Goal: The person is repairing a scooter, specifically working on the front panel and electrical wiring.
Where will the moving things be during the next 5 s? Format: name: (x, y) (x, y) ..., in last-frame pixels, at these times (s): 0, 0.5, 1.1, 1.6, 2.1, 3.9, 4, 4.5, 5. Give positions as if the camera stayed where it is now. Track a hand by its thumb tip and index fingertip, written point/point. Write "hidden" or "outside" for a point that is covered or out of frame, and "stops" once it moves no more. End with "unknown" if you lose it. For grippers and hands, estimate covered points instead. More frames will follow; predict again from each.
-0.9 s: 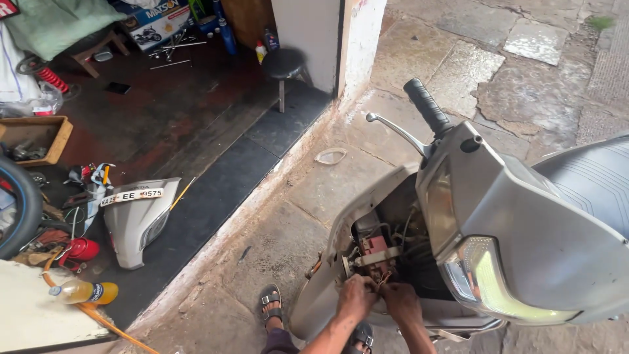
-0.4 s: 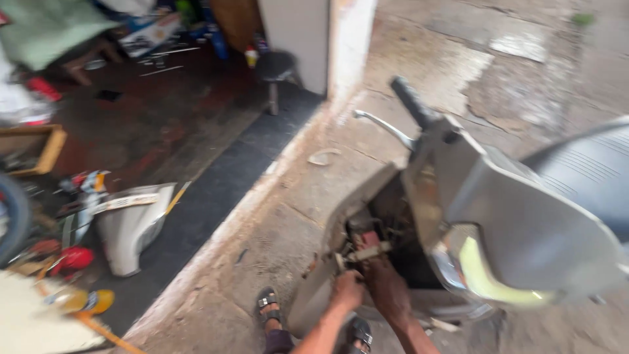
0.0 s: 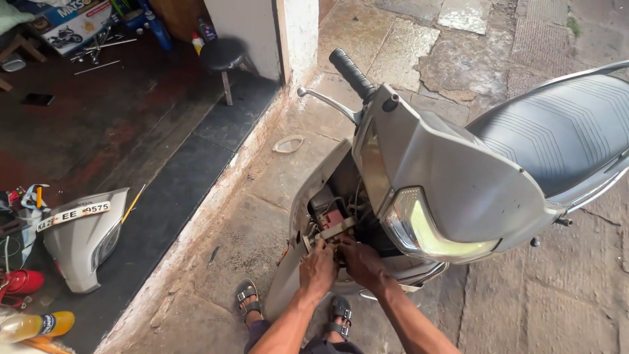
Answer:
orange wire bundle with connector: (336, 248) (334, 246) (322, 240) (311, 248) (309, 250) (319, 251) (319, 253) (320, 255) (322, 265)
left hand: (330, 262)/(330, 250) (333, 261)/(332, 251) (324, 247)/(323, 242) (313, 257)/(312, 251) (303, 259)/(305, 252) (319, 261)/(319, 256) (317, 260)/(317, 257) (312, 259)/(314, 251) (316, 263)/(315, 262)
right hand: (343, 258)/(333, 252) (337, 258)/(329, 252) (329, 243)/(328, 239) unknown

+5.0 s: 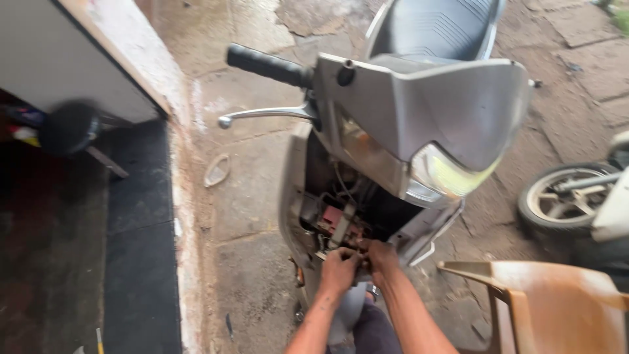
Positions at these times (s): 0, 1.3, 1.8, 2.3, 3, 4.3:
left hand: (356, 255)/(354, 254) (347, 267)/(341, 259) unknown
right hand: (357, 241)/(354, 242) (351, 258)/(353, 247) unknown

